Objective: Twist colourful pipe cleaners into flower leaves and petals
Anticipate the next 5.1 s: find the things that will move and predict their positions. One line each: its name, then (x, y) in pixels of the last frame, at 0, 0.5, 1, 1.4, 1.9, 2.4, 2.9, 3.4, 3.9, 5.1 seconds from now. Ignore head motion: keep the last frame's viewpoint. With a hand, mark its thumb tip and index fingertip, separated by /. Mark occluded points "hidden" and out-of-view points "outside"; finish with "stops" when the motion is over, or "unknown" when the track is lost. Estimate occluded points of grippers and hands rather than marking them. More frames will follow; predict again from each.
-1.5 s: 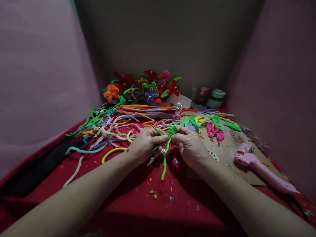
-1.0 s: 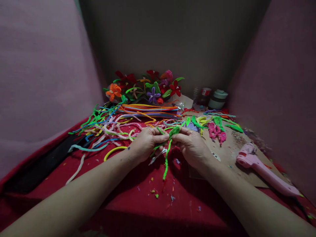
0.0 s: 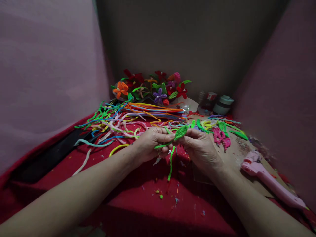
left hand: (176, 137)/(174, 142) (176, 137)/(174, 143) (178, 134)/(177, 136) (180, 135)/(177, 137) (173, 139)/(174, 143) (171, 140)/(171, 144) (171, 138)/(174, 137) (174, 140)/(173, 143) (177, 143)/(172, 147) (179, 146)/(171, 151)
right hand: (179, 138)/(180, 135) (179, 137)/(179, 137) (180, 136)/(181, 137) (178, 138)/(179, 136) (176, 140)/(176, 138) (176, 142)/(178, 144) (177, 141)/(176, 142) (177, 140)/(179, 141) (178, 144)/(176, 143) (176, 136)/(175, 141)

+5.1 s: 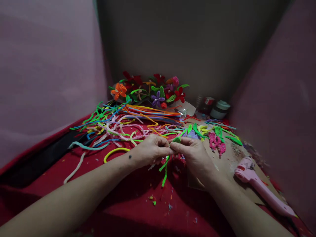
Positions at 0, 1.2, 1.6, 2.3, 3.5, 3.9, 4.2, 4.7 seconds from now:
green pipe cleaner leaf: (176, 140) (172, 148) (175, 142) (177, 143) stops
left hand: (174, 152)/(166, 157) (174, 150)/(171, 158) (174, 145)/(167, 141) (174, 151)/(167, 154) (174, 143)/(169, 146) (174, 142)/(169, 146) (173, 143)/(168, 149) (172, 144)/(170, 148)
right hand: (171, 143)/(171, 147) (172, 142)/(172, 149) (178, 136)/(178, 142) (172, 142)/(174, 146) (172, 142)/(171, 143) (172, 143)/(176, 149) (172, 146)/(174, 152) (173, 148)/(174, 151)

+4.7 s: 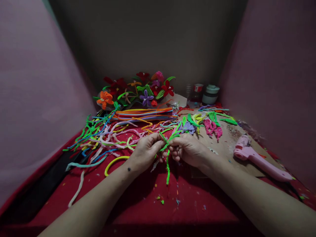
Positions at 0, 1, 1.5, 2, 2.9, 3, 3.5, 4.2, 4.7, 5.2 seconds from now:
green pipe cleaner leaf: (173, 138) (168, 144) stops
scissors with yellow and red handles: (118, 163) (118, 163) (133, 166) (131, 165) (124, 161) (126, 161) (141, 157) (143, 160) (142, 163) hidden
left hand: (167, 142)/(167, 146) (165, 145)/(160, 152) (125, 166)/(125, 167) (132, 161)/(130, 165) (115, 171)/(114, 174) (116, 171)/(116, 173) (126, 163)/(131, 164) (127, 167)/(132, 172) (124, 172)/(130, 173) unknown
right hand: (170, 145)/(171, 148) (170, 148)/(176, 148) (172, 148)/(179, 148) (173, 148)/(183, 148) (175, 146)/(182, 146) (176, 146)/(183, 147) (176, 148)/(183, 149) (175, 152)/(182, 150) (173, 153)/(180, 153) (173, 148)/(181, 149)

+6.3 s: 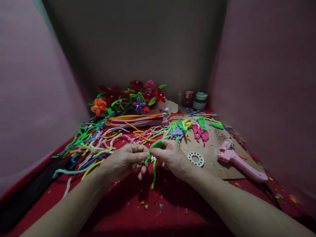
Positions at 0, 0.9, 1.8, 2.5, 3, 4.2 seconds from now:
left hand: (150, 155)/(149, 160) (145, 151)/(152, 145) (146, 154)/(144, 159) (148, 156)/(148, 163) (150, 155)/(148, 163) (196, 111)/(195, 112)
right hand: (151, 151)/(155, 155) (151, 151)/(158, 154) (150, 156)/(148, 157) (151, 156)/(152, 160) (151, 152)/(153, 156) (144, 168)/(145, 172)

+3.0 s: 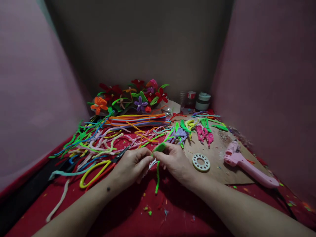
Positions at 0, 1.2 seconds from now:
left hand: (154, 157)/(151, 165) (200, 111)/(199, 113)
right hand: (155, 153)/(157, 157) (147, 171)/(148, 175)

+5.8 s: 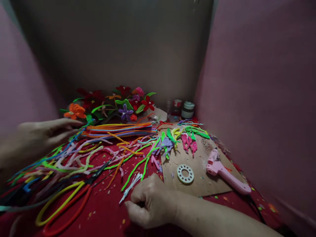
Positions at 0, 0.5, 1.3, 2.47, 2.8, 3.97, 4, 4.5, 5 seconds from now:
long green pipe cleaner: hidden hidden (37, 111) (26, 122) (15, 106) (119, 138) (118, 139) (122, 139) (113, 151)
short green pipe cleaner: hidden hidden hidden hidden (38, 132) (141, 152) (141, 152) (142, 155) (143, 147)
right hand: (131, 209)/(145, 210) (133, 206)/(146, 211) (131, 207)/(146, 214) (130, 207)/(145, 214) (129, 208)/(146, 213) (149, 154)/(151, 163) (149, 154)/(150, 162) (152, 153)/(152, 151) (157, 146)/(157, 146)

